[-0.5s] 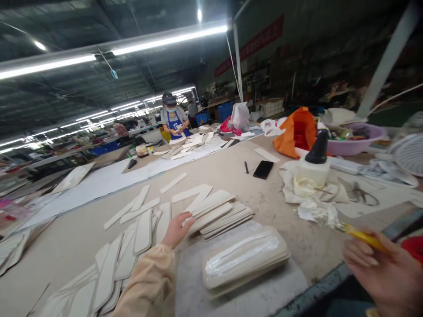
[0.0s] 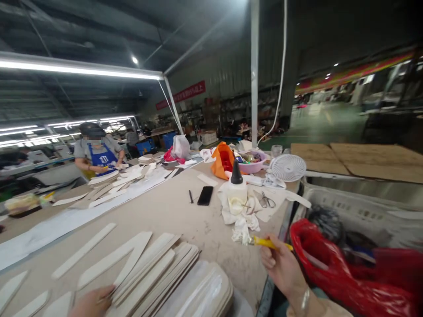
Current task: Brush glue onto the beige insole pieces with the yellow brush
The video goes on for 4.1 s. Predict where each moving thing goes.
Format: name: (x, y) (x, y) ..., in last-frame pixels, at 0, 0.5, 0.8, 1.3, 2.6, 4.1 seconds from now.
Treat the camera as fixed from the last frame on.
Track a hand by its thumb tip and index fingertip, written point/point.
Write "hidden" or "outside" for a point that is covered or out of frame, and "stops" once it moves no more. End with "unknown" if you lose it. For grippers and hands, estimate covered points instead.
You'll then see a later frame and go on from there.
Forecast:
yellow glue brush: (268, 243) (261, 240) (234, 240) (218, 254) (195, 313) (227, 248)
beige insole piece: (200, 296) (200, 296) (200, 296) (200, 296) (200, 296) outside
white insole strip: (134, 258) (147, 277) (163, 300) outside outside outside
right hand: (271, 238)/(266, 240) (260, 239)/(256, 238) (232, 246)/(233, 240) (208, 271)/(216, 258) outside (213, 265)/(226, 250)

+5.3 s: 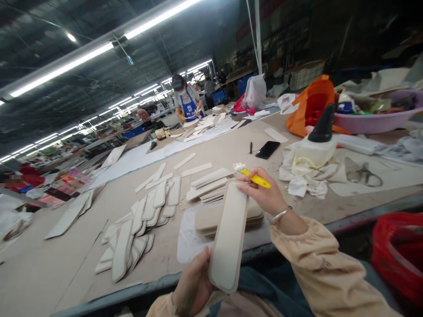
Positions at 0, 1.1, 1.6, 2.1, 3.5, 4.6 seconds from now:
yellow glue brush: (253, 177) hidden hidden (261, 190) (258, 201) (261, 206)
beige insole piece: (229, 237) outside outside hidden hidden hidden
white insole strip: (229, 235) outside outside hidden hidden hidden
left hand: (210, 243)/(229, 247) outside outside (169, 264)/(163, 244) (203, 227)/(193, 206) (203, 227)/(192, 205)

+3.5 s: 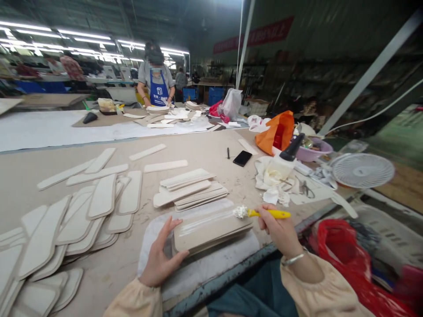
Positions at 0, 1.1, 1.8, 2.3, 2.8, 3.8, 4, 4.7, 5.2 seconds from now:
yellow glue brush: (262, 213) (265, 219) (238, 245) (285, 188) (279, 194) (273, 195) (274, 193) (271, 196) (261, 205)
white insole strip: (185, 177) (185, 177) (185, 177) (185, 177) (185, 177) (185, 177) (174, 163) (221, 203) (218, 220)
left hand: (183, 248)/(171, 218) (184, 248)/(169, 217) (182, 247)/(170, 218) (160, 196)/(162, 191) (165, 188)/(166, 184) (164, 183)/(161, 182) (162, 173)/(161, 175) (188, 220)/(185, 225) (176, 237)/(174, 241)
right hand: (258, 208)/(260, 220) (261, 212)/(263, 224) (236, 247)/(231, 246) (283, 184)/(279, 185) (277, 190)/(272, 192) (271, 192)/(267, 195) (271, 191)/(268, 191) (263, 201)/(267, 197) (252, 210)/(260, 208)

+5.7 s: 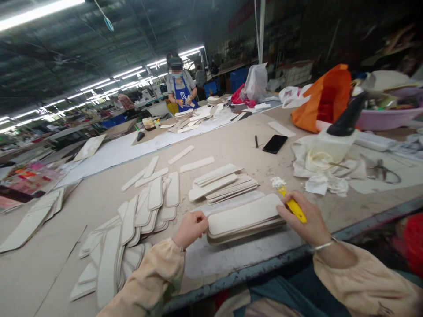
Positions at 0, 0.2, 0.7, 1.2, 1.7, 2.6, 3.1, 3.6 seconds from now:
yellow glue brush: (289, 200) (289, 201) (294, 198) (244, 221) (291, 198) (317, 194) (327, 195) (331, 198)
beige insole piece: (245, 219) (245, 219) (245, 219) (245, 219) (245, 219) (255, 213) (261, 223) (277, 241)
white insole strip: (245, 214) (244, 214) (242, 216) (242, 217) (242, 215) (255, 212) (261, 221) (275, 238)
left hand: (206, 224)/(206, 226) (208, 221)/(207, 218) (214, 223)/(209, 217) (214, 222)/(206, 215) (216, 222)/(207, 217) (223, 214)/(217, 211) (228, 228)/(223, 223) (237, 252)/(241, 247)
right hand: (280, 206)/(287, 204) (281, 207)/(287, 205) (282, 205)/(287, 203) (240, 245)/(242, 230) (280, 208)/(286, 203) (300, 203)/(314, 199) (310, 202)/(323, 200) (312, 207)/(326, 201)

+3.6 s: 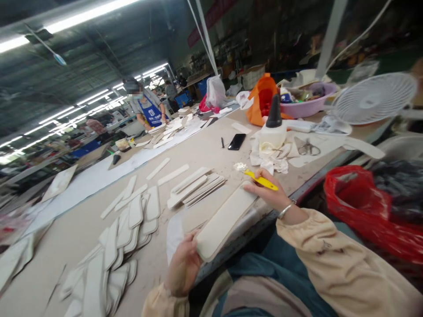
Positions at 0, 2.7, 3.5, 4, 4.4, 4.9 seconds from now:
yellow glue brush: (256, 178) (248, 180) (202, 208) (216, 198) (233, 191) (201, 224)
left hand: (196, 238)/(203, 234) (117, 214)/(111, 215) (192, 233)/(181, 214) stops
right hand: (245, 187)/(256, 181) (241, 182)/(247, 183) (199, 205)/(200, 211) (211, 195)/(215, 202) (227, 191)/(229, 196) (199, 225)/(193, 227)

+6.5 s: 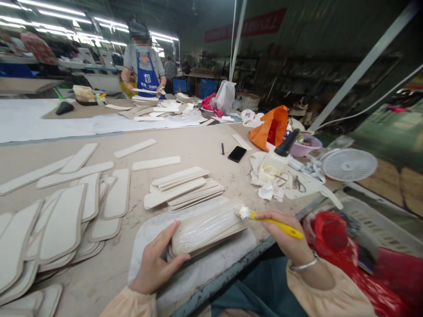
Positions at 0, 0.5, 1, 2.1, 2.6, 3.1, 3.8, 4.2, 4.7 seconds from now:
yellow glue brush: (270, 222) (261, 222) (276, 225) (219, 245) (284, 218) (288, 216) (295, 214) (292, 203) (274, 206)
white insole strip: (178, 176) (178, 176) (178, 176) (178, 176) (178, 176) (178, 176) (197, 180) (217, 184) (226, 224)
left hand: (186, 254)/(177, 223) (185, 252)/(177, 223) (183, 251)/(176, 223) (185, 255)/(172, 221) (169, 247)/(167, 221) (164, 177)/(161, 175) unknown
right hand: (263, 221)/(256, 222) (255, 221)/(248, 222) (269, 226)/(261, 227) (217, 246)/(207, 247) (277, 218)/(271, 213) unknown

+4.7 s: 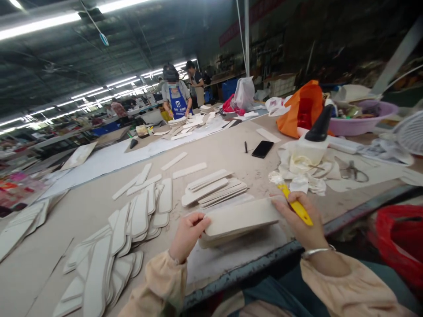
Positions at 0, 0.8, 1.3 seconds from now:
yellow glue brush: (291, 198) (269, 197) (250, 210)
white insole strip: (241, 216) (234, 219) (232, 219)
left hand: (211, 219)/(210, 225) (206, 224)/(204, 218) (207, 223)/(203, 220)
right hand: (276, 202)/(290, 203) (257, 202)/(265, 203) (245, 217)/(246, 215)

